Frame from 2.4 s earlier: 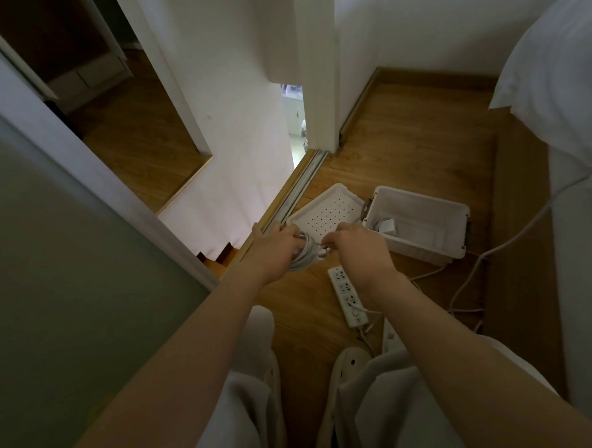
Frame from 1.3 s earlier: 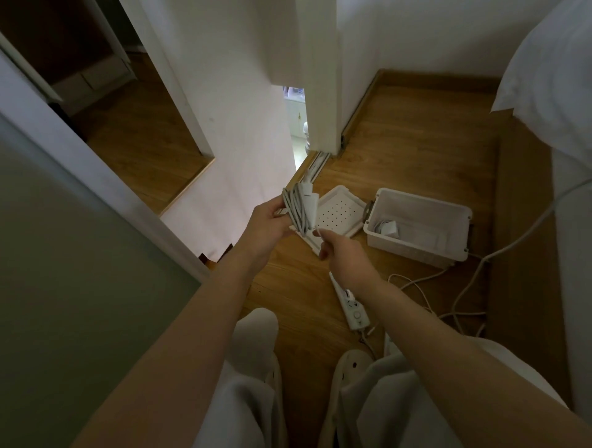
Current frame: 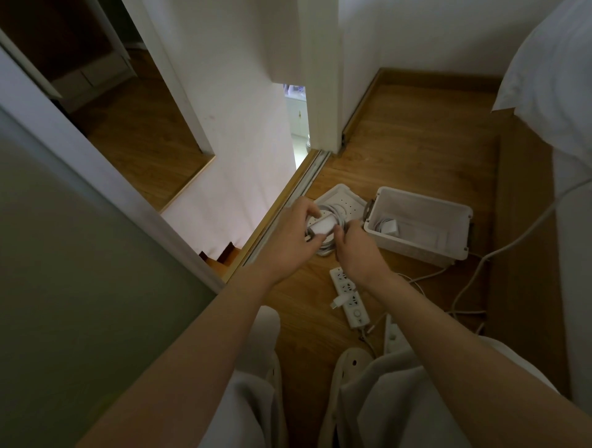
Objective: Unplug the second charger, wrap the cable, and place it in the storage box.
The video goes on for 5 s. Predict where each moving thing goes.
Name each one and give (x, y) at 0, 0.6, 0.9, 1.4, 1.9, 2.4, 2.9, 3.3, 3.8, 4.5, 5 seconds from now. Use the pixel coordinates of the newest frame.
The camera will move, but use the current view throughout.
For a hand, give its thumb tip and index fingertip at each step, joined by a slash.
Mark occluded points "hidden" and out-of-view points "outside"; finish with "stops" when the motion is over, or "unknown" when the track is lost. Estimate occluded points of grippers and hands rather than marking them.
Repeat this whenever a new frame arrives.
small white charger with coiled cable: (324, 227) (313, 232) (310, 227) (286, 224) (288, 225) (308, 221) (311, 227) (309, 229) (310, 234) (312, 220) (319, 226)
left hand: (329, 229)/(318, 209) (305, 199)/(306, 211) (305, 193)/(301, 201) (283, 196)/(278, 205) (284, 197)/(280, 206) (302, 190)/(304, 195) (303, 195)/(308, 206) (300, 199)/(302, 205) (304, 211)/(301, 218) (303, 190)/(308, 195) (312, 195)/(318, 207)
right hand: (335, 223)/(336, 231) (322, 224)/(322, 240) (314, 221)/(315, 228) (319, 222)/(301, 238) (346, 202)/(327, 208) (335, 232)/(325, 236) (326, 232)/(322, 226) (304, 234)/(310, 218) (322, 209)/(321, 213) (338, 230)/(331, 225) (330, 230)/(327, 218)

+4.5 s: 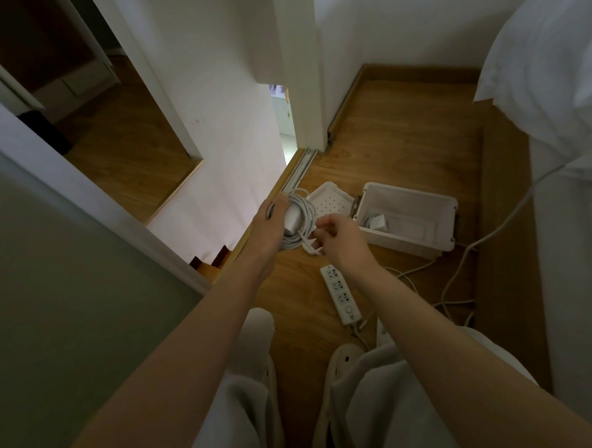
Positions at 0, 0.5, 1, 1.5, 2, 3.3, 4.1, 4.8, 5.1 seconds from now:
small white charger with coiled cable: (292, 220) (299, 225) (299, 230) (302, 231) (301, 229) (284, 223) (280, 223) (281, 226) (286, 220)
left hand: (281, 190)/(287, 195) (290, 195)/(298, 206) (292, 201)/(293, 209) (296, 203)/(296, 211) (295, 206)/(293, 213) (277, 194)/(273, 209) (274, 186)/(274, 197) (271, 189)/(280, 201) (277, 183)/(282, 193)
right hand: (319, 229)/(311, 224) (310, 229)/(307, 217) (301, 235)/(316, 214) (304, 228)/(312, 218) (306, 234)/(304, 211) (298, 203)/(292, 217) (288, 195)/(283, 212) (284, 201)/(290, 216) (294, 191)/(291, 211)

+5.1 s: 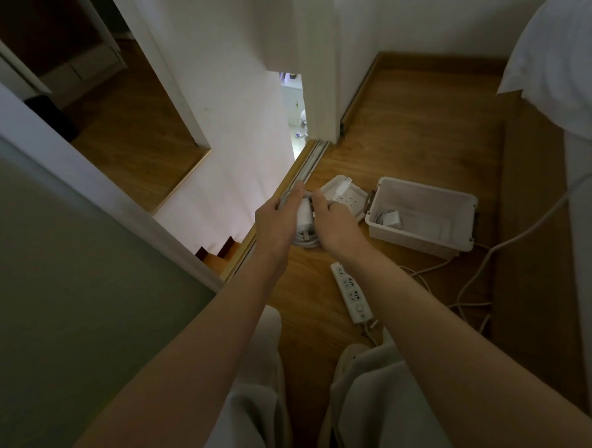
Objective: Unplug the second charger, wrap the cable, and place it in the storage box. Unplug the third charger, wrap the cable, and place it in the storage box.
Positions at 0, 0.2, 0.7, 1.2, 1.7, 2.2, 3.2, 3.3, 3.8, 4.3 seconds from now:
small white charger with coiled cable: (304, 217) (312, 215) (362, 220) (414, 216) (414, 222) (400, 231) stops
large white charger with cable: hidden hidden (406, 309) (406, 309) (406, 309) (406, 309) (406, 309) (406, 309) (398, 279) (398, 278)
white plastic storage box: (422, 216) (422, 216) (422, 216) (415, 204) (409, 212) (402, 213) (404, 220) stops
long white power strip with plugs: hidden hidden (401, 317) (401, 317) (401, 317) (401, 317) (391, 289) (391, 289) (392, 292) (393, 295)
left hand: (296, 177)/(301, 188) (304, 177)/(310, 186) (353, 211)/(338, 210) (367, 225)/(374, 213) (368, 244)/(375, 236) (364, 247)/(371, 239) (371, 291)/(378, 278) (380, 290)/(384, 275) (386, 298)/(389, 273) (386, 300)/(392, 267)
right hand: (314, 187)/(309, 207) (311, 193)/(311, 192) (367, 207)/(356, 218) (419, 208)/(419, 220) (416, 218)/(415, 224) (406, 232)/(412, 224) (386, 270)/(397, 262) (397, 264)/(395, 261) (395, 284)/(390, 275) (394, 281)/(391, 271)

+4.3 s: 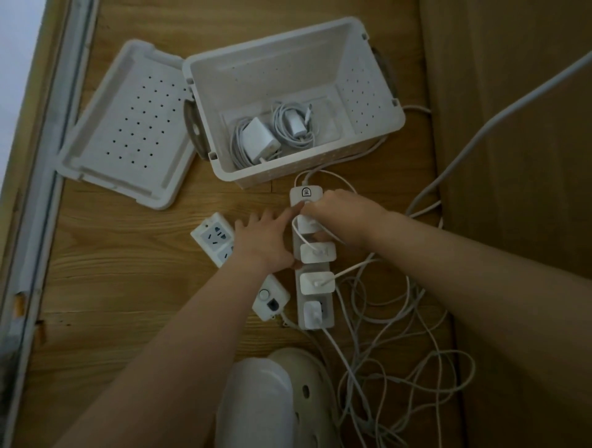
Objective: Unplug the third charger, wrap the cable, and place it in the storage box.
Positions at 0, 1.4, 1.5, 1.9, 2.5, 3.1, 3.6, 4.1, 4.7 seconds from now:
large white charger with cable: (312, 223) outside outside hidden hidden hidden hidden hidden hidden
long white power strip with plugs: (312, 258) (314, 302) stops
left hand: (303, 260)/(297, 199) outside/(115, 78) outside/(46, 70) unknown

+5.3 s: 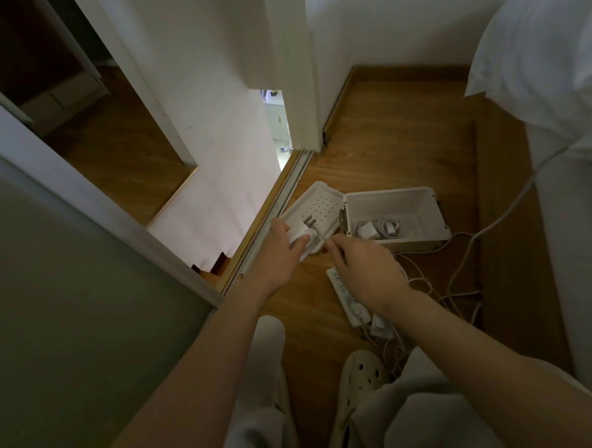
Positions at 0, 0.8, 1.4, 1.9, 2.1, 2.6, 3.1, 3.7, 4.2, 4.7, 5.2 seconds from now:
large white charger with cable: (302, 236) (286, 208) (306, 250) (312, 268) (320, 257) (307, 260) (301, 220) (296, 200) (327, 220) (327, 267) (333, 276)
left hand: (307, 230)/(293, 223) (272, 197)/(293, 200) (310, 228)/(316, 237) (312, 243)/(321, 258) (320, 230)/(326, 244) (315, 242)/(312, 245) (304, 221)/(290, 203) (287, 194)/(305, 196) (326, 197)/(350, 209) (336, 251)/(323, 257) (344, 269)/(329, 265)
right hand: (325, 237)/(324, 247) (311, 264)/(311, 279) (341, 249)/(330, 242) (371, 263)/(354, 245) (324, 268)/(316, 227) (329, 249)/(342, 256) (333, 223)/(339, 235) (307, 246)/(309, 263) (343, 242)/(358, 261) (343, 246)/(350, 246) (361, 248)/(357, 247)

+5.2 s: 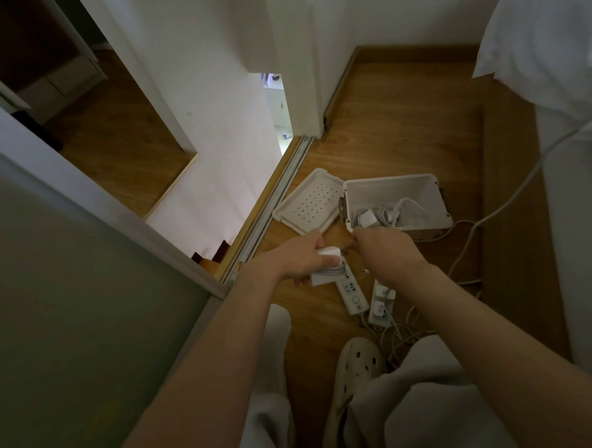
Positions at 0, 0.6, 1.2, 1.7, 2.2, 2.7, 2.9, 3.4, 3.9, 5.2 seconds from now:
large white charger with cable: (327, 265) (330, 257) (321, 226) (305, 198) (292, 191) (260, 192) (284, 197) (305, 198) (292, 204) (321, 257)
left hand: (338, 258)/(323, 254) (342, 248)/(328, 245) (327, 226)/(315, 213) (313, 192)/(296, 191) (286, 196)/(304, 189) (257, 182)/(275, 189) (277, 185)/(297, 195) (295, 185)/(317, 197) (297, 188)/(314, 206) (328, 219)/(326, 240)
right hand: (356, 236)/(352, 236) (351, 227)/(362, 235) (341, 233)/(346, 245) (342, 227)/(344, 230) (324, 234)/(321, 252) (390, 233)/(386, 247) (363, 248)/(356, 243) (316, 254)/(313, 260) (379, 241)/(370, 245) (331, 256)/(318, 231)

